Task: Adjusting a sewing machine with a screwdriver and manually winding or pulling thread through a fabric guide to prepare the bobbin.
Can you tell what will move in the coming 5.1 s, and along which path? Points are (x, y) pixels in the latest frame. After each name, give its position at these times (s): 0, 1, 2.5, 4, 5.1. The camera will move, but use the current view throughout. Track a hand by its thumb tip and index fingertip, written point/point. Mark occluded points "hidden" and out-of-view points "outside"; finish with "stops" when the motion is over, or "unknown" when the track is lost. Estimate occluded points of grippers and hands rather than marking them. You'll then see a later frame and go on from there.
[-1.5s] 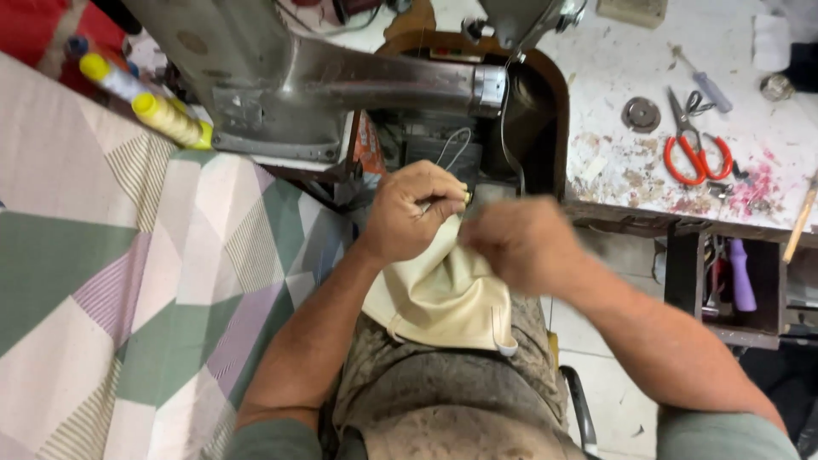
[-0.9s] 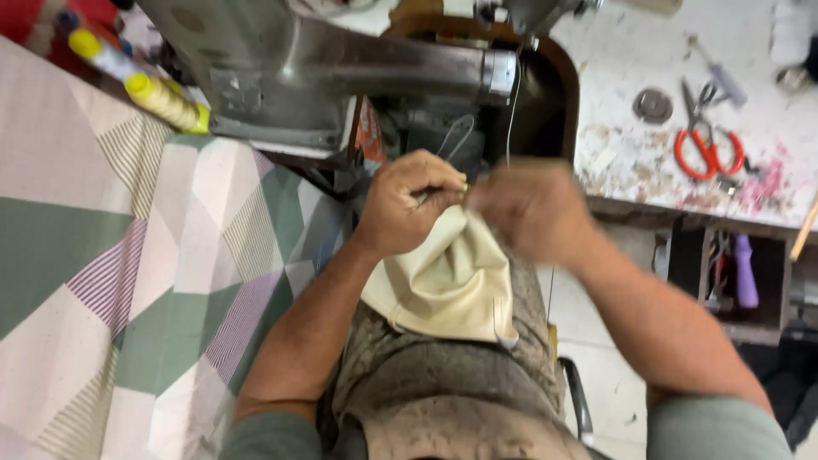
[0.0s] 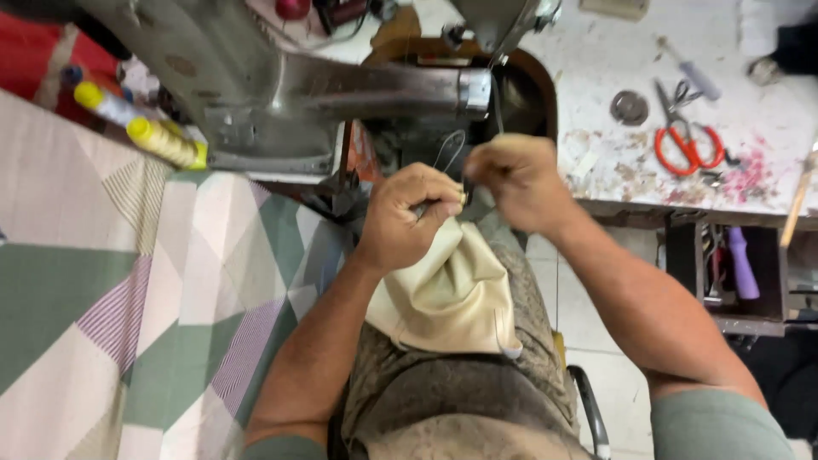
small metal bobbin: (461, 197) (456, 193) (456, 203) (451, 190) (469, 224)
white sewing thread: (498, 120) (501, 154) (497, 125) (487, 149) (481, 158)
left hand: (461, 200)/(462, 199) (457, 192)/(457, 192) (456, 206)/(457, 205) (449, 190)/(449, 188) (467, 229)/(469, 220)
right hand: (469, 165)/(464, 173) (464, 232)/(455, 241) (468, 178)/(460, 187) (450, 213)/(454, 222) (480, 91)/(494, 76)

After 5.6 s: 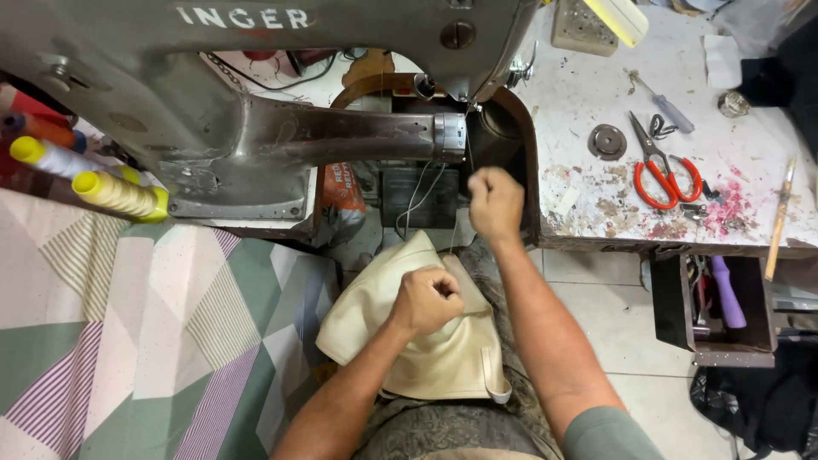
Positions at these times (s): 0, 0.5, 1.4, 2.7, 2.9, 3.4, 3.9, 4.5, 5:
small metal bobbin: (452, 293) (455, 326) (434, 334) (434, 312) (430, 315) (429, 311) (425, 284) (457, 290) (444, 282)
white sewing thread: (470, 164) (475, 140) (473, 137) (470, 154) (465, 190) (468, 135) (458, 204) (470, 268) (450, 296)
left hand: (454, 298)/(456, 295) (451, 330)/(458, 334) (430, 337)/(437, 338) (434, 313)/(442, 309) (425, 317)/(434, 315) (426, 316)/(436, 313) (429, 288)/(430, 280) (457, 298)/(454, 286) (444, 284)/(442, 279)
right hand: (473, 179)/(473, 184) (479, 148)/(479, 122) (471, 148)/(475, 123) (478, 171)/(470, 172) (471, 250)/(468, 246) (477, 137)/(469, 140) (458, 248)/(466, 233) (474, 282)/(468, 281) (439, 316)/(439, 320)

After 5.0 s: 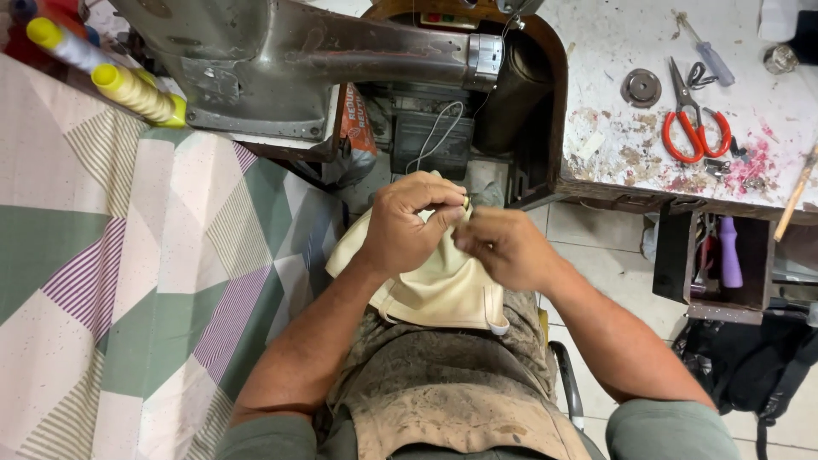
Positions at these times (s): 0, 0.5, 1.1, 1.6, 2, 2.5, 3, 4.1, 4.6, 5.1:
small metal bobbin: (465, 202) (470, 197) (473, 191) (479, 188) (466, 182) (470, 171) (473, 178) (470, 179) (471, 182) (467, 185)
white sewing thread: (468, 220) (475, 214) (477, 191) (483, 159) (467, 193) (479, 146) (479, 147) (476, 148) (479, 144) (481, 126)
left hand: (465, 204)/(464, 198) (473, 202)/(471, 198) (475, 192)/(475, 193) (480, 190)/(481, 189) (465, 183)/(465, 184) (468, 173)/(470, 173) (474, 177)/(473, 179) (471, 181)/(471, 182) (471, 184)/(469, 184) (465, 185)/(466, 187)
right hand: (454, 239)/(454, 243) (471, 236)/(468, 246) (473, 224)/(476, 231) (484, 152)/(483, 163) (462, 217)/(467, 230) (478, 165)/(482, 178) (487, 142)/(481, 154) (478, 162)/(473, 170) (490, 156)/(480, 171) (476, 147)/(473, 165)

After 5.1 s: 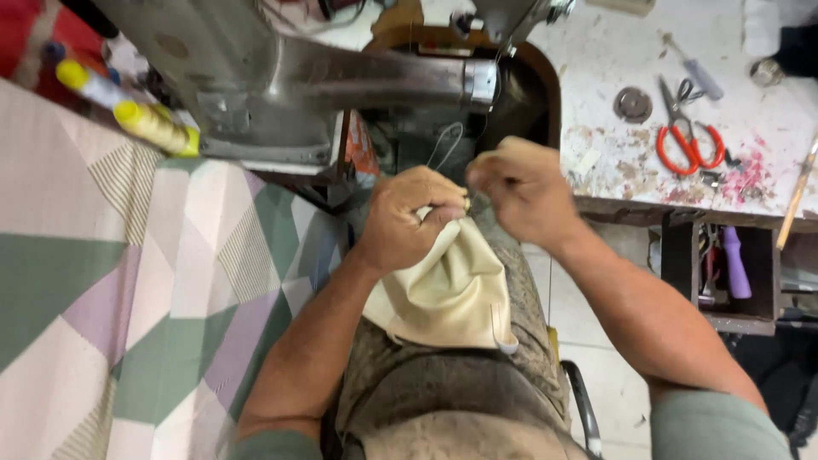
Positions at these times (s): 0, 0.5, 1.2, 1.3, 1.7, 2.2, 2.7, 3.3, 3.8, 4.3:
white sewing thread: (478, 147) (472, 173) (460, 214) (474, 154) (463, 212) (489, 143) (477, 139) (467, 181) (473, 149) (475, 145)
right hand: (474, 167)/(471, 184) (477, 184)/(475, 194) (454, 235)/(449, 244) (482, 182)/(475, 183) (457, 237)/(448, 245) (466, 234)/(454, 240) (481, 183)/(472, 191) (461, 208)/(455, 214) (472, 188)/(465, 192) (478, 172)/(476, 181)

